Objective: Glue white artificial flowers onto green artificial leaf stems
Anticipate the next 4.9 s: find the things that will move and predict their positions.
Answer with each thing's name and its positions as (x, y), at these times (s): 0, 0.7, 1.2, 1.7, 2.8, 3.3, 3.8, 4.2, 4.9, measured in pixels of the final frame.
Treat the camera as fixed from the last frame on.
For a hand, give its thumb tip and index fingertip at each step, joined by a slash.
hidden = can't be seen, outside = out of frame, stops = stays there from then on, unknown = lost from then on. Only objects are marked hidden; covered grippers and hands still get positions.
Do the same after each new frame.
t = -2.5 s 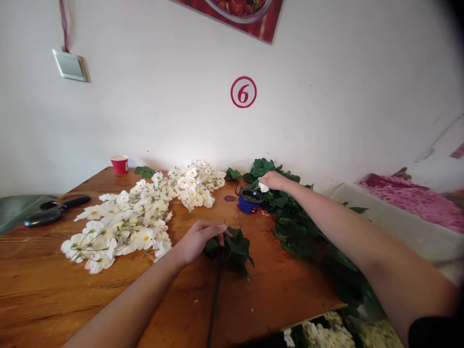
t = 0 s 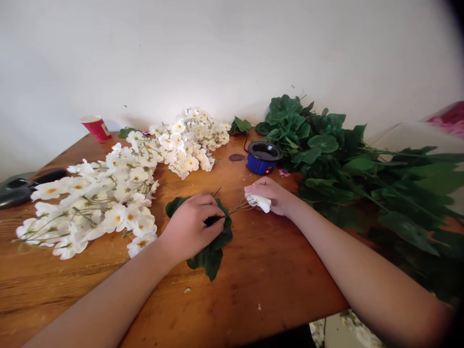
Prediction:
green artificial leaf stem: (208, 240) (208, 239) (208, 239) (208, 239) (209, 239) (209, 238) (209, 236) (210, 237) (223, 220)
white artificial flower sprig: (258, 202) (260, 200) (260, 201) (256, 203) (261, 221) (259, 221) (255, 220) (256, 216) (268, 187)
left hand: (223, 218)/(226, 223) (223, 216)/(226, 219) (223, 217)/(225, 220) (224, 216)/(226, 223) (222, 216)/(222, 224) (219, 216)/(219, 225) (218, 216)/(218, 224) (225, 213)/(222, 222) (219, 211)/(216, 209)
right hand: (245, 190)/(251, 201) (246, 189)/(253, 198) (246, 190)/(253, 200) (242, 190)/(250, 202) (242, 213)/(243, 214) (239, 213)/(241, 214) (236, 210)/(238, 211) (236, 205)/(239, 206) (266, 177)/(255, 182)

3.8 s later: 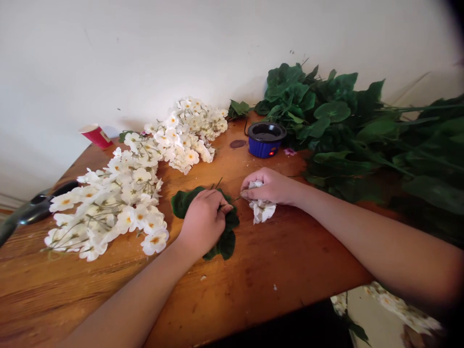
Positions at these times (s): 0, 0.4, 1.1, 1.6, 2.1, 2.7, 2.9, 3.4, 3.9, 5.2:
green artificial leaf stem: (218, 227) (218, 228) (229, 210) (223, 209) (216, 198) (234, 210) (229, 211) (232, 213) (233, 213) (229, 214)
white artificial flower sprig: (261, 206) (262, 202) (269, 170) (257, 136) (233, 150) (207, 165) stops
left hand: (224, 207)/(225, 215) (229, 203)/(228, 212) (223, 202)/(220, 201) (215, 199)/(212, 205) (203, 195)/(211, 201) (174, 176)/(183, 182) (203, 188)/(203, 171) (222, 196)/(224, 221) (222, 196)/(214, 215) (218, 213)/(232, 206)
right hand: (241, 198)/(244, 199) (240, 194)/(244, 194) (267, 160)/(256, 166) (272, 141)/(248, 155) (239, 176)/(238, 169) (242, 171)/(246, 167) (237, 176)/(238, 174) (243, 171)/(239, 171) (243, 173)/(239, 173) (237, 179)/(235, 178)

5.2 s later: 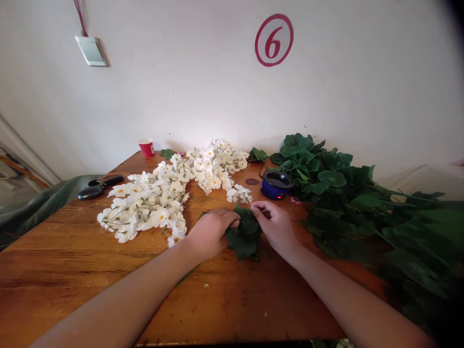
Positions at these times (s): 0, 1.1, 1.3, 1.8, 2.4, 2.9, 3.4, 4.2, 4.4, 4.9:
green artificial leaf stem: (241, 234) (239, 235) (240, 235) (238, 233) (241, 228) (240, 233) (238, 234) (237, 234) (237, 233) (226, 225)
white artificial flower sprig: hidden hidden hidden hidden hidden hidden hidden hidden (224, 183) (219, 172)
left hand: (233, 230)/(244, 227) (238, 223)/(231, 230) (237, 225)/(231, 230) (234, 219)/(232, 225) (234, 218)/(233, 223) (237, 219)/(235, 222) (235, 223)/(236, 224) (228, 230)/(233, 222) (228, 225)/(233, 219) (221, 213)/(222, 202)
right hand: (252, 207)/(250, 207) (242, 215)/(243, 219) (245, 214)/(242, 213) (247, 215)/(242, 215) (247, 217)/(244, 211) (244, 220)/(241, 217) (241, 223)/(238, 222) (225, 193)/(222, 188) (227, 189)/(224, 183) (237, 158)/(232, 155)

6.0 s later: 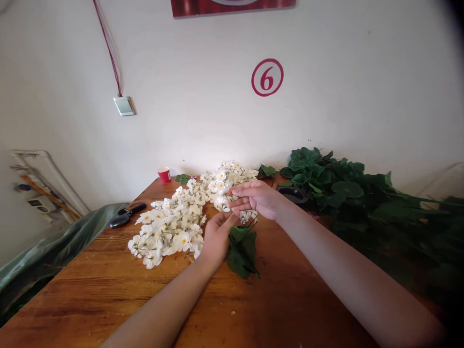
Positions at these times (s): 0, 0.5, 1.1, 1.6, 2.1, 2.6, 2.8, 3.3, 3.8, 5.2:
white artificial flower sprig: (223, 201) (223, 200) (232, 205) (237, 208) (239, 208) (240, 203) (236, 201) (239, 205) (229, 210) (230, 204)
left hand: (240, 213)/(236, 223) (237, 213)/(235, 223) (240, 220)/(237, 230) (245, 227)/(242, 235) (242, 228)/(238, 236) (239, 220)/(237, 226) (236, 219)/(235, 225) (242, 220)/(234, 224) (234, 216)/(232, 223) (231, 211)/(231, 227)
right hand: (233, 193)/(230, 192) (232, 197)/(232, 196) (228, 214)/(229, 193) (242, 214)/(236, 204) (244, 205)/(246, 203) (242, 195)/(229, 193) (238, 209)/(226, 194) (231, 203)/(233, 199) (223, 207)/(218, 207) (225, 197)/(230, 205)

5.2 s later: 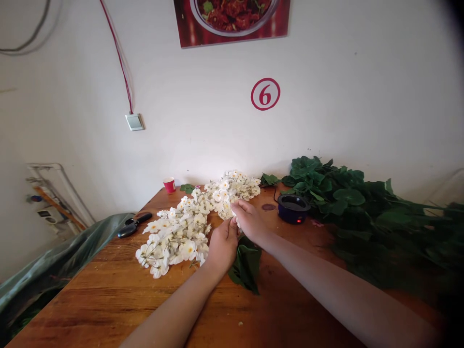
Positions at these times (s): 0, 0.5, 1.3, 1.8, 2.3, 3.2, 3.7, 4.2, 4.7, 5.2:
green artificial leaf stem: (245, 264) (245, 265) (252, 273) (253, 280) (253, 278) (259, 268) (261, 262) (262, 265) (263, 265) (265, 269)
white artificial flower sprig: (236, 213) (239, 217) (265, 196) (293, 182) (293, 193) (294, 196) (296, 191) (293, 196) (296, 186) (292, 218)
left hand: (236, 219)/(237, 235) (238, 218)/(238, 235) (250, 234)/(247, 248) (250, 242)/(244, 257) (249, 242)/(245, 257) (251, 242)/(247, 257) (256, 244)/(254, 257) (258, 248)/(255, 259) (259, 248)/(254, 260) (260, 254)/(254, 263)
right hand: (231, 205)/(235, 213) (233, 207)/(238, 212) (258, 183)/(271, 194) (290, 173)/(295, 181) (292, 184)/(292, 189) (291, 188)/(292, 193) (293, 180)/(295, 186) (289, 188)/(292, 193) (293, 176)/(296, 183) (289, 201)/(302, 213)

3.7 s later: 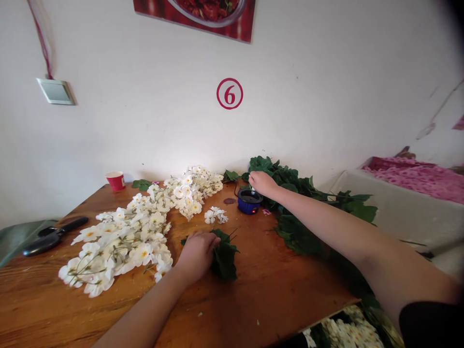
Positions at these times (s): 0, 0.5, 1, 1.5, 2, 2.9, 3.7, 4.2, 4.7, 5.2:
white artificial flower sprig: (252, 188) (250, 191) (252, 183) (248, 211) (241, 231) (242, 231) (242, 230) (239, 234) stops
left hand: (217, 239)/(215, 251) (219, 242)/(216, 253) (220, 242)/(214, 255) (221, 247)/(214, 257) (223, 248)/(216, 256) stops
right hand: (250, 178)/(251, 183) (247, 185)/(249, 189) (250, 174)/(252, 181) (247, 196)/(256, 206) (238, 215)/(245, 225) (241, 216)/(247, 227) (240, 215)/(247, 227) (238, 222)/(250, 233) (238, 226)/(249, 236) (239, 230)/(250, 240)

